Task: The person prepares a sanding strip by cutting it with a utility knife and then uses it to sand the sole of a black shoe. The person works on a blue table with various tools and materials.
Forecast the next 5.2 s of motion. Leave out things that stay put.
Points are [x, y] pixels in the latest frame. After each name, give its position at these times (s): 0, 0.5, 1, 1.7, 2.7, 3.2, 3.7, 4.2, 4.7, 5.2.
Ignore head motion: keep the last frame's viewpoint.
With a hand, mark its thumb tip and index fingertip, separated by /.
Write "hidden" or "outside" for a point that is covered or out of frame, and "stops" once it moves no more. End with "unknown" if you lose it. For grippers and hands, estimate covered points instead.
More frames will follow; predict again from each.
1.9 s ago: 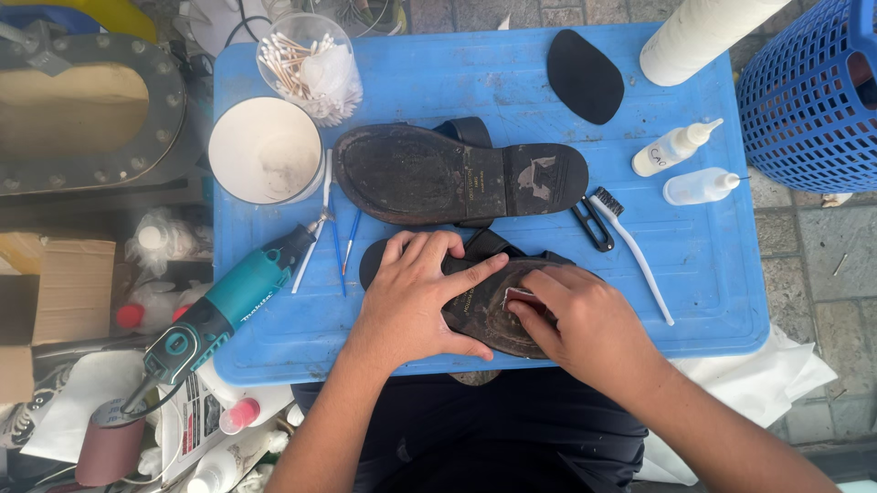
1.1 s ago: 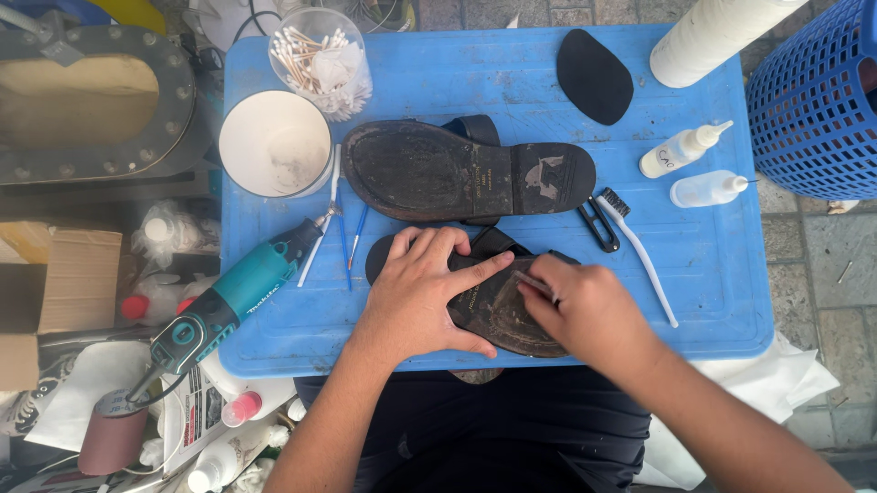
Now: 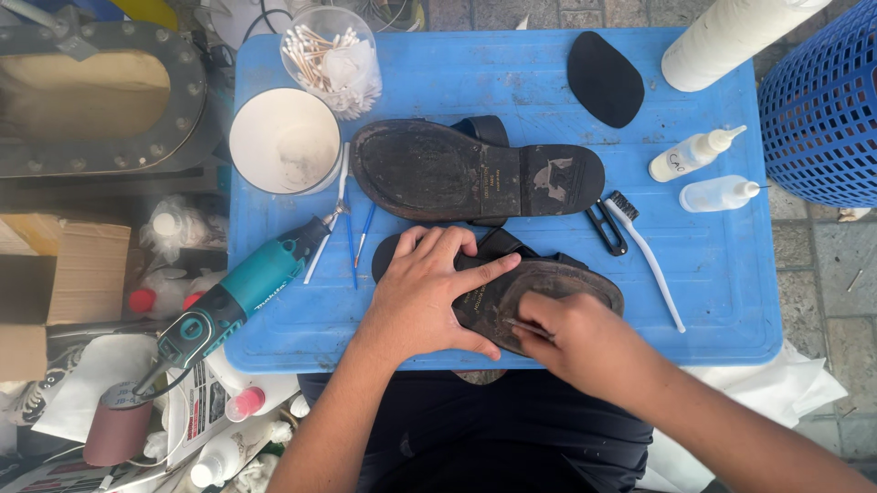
folded red-brown sandpaper strip: [532, 329] [525, 314] [514, 311] [514, 301] [527, 320] [552, 320] [560, 310] [568, 307] [561, 326] [566, 289]
left hand: [494, 371]/[524, 265] [495, 357]/[523, 256] [496, 360]/[522, 260] [494, 361]/[522, 258] [493, 364]/[521, 262] [494, 363]/[522, 259] [497, 357]/[523, 256] [491, 359]/[521, 256] [492, 363]/[517, 258] [526, 371]/[486, 261]
right hand: [516, 335]/[530, 327] [517, 325]/[532, 312] [504, 319]/[520, 311] [503, 309]/[516, 295] [511, 326]/[524, 315] [535, 326]/[553, 320] [540, 319]/[563, 315] [564, 319]/[572, 304] [581, 336]/[558, 307] [556, 317]/[559, 283]

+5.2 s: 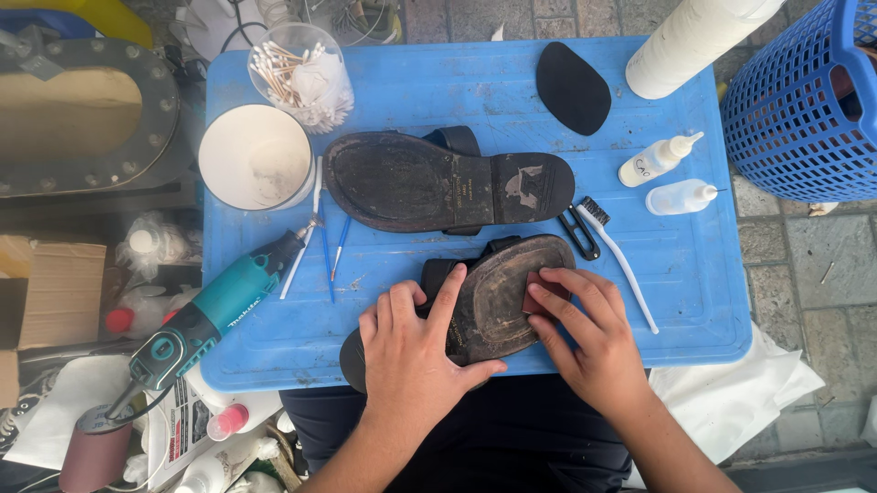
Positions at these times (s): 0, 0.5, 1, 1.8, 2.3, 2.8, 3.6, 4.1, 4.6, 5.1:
folded red-brown sandpaper strip: [540, 294] [508, 316] [525, 285] [540, 279] [507, 307] [506, 306] [502, 290] [499, 290] [506, 281] [510, 280]
left hand: [504, 377]/[461, 269] [513, 359]/[460, 264] [517, 368]/[456, 268] [518, 369]/[457, 267] [516, 366]/[459, 261] [514, 368]/[456, 265] [519, 365]/[461, 261] stops
right hand: [532, 322]/[533, 288] [500, 329]/[504, 304] [513, 315]/[515, 285] [531, 299]/[527, 268] [509, 346]/[500, 319] [514, 346]/[504, 324] [501, 334]/[493, 309] [505, 330]/[494, 307] [514, 312]/[504, 300] [521, 301]/[509, 288]

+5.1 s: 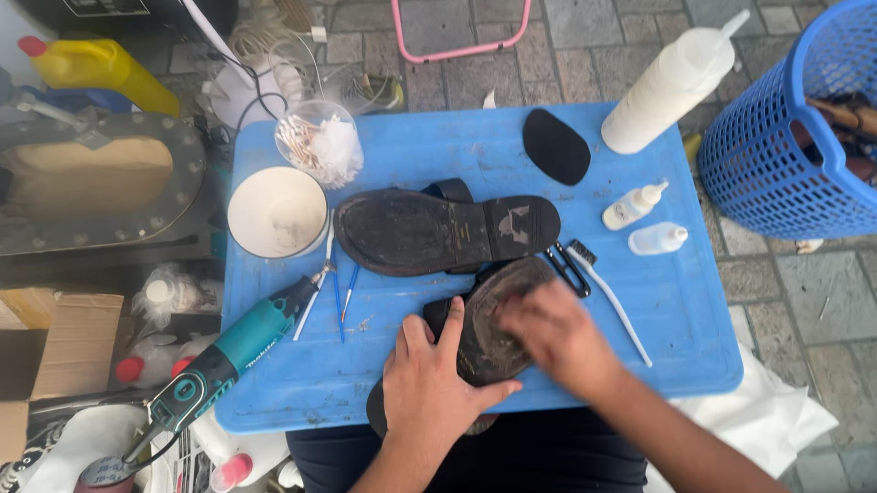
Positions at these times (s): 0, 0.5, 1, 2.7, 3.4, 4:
black sandal with scuffed sole: [473, 348] [474, 348] [473, 348] [467, 336] [485, 348] [443, 281]
folded red-brown sandpaper strip: [504, 312] [509, 306] [512, 300] [566, 270] [613, 271] [618, 307]
right hand: [515, 332]/[504, 320] [524, 327]/[511, 316] [524, 318]/[508, 284] [578, 271]/[577, 260] [614, 274]/[625, 259] [623, 305]/[618, 299]

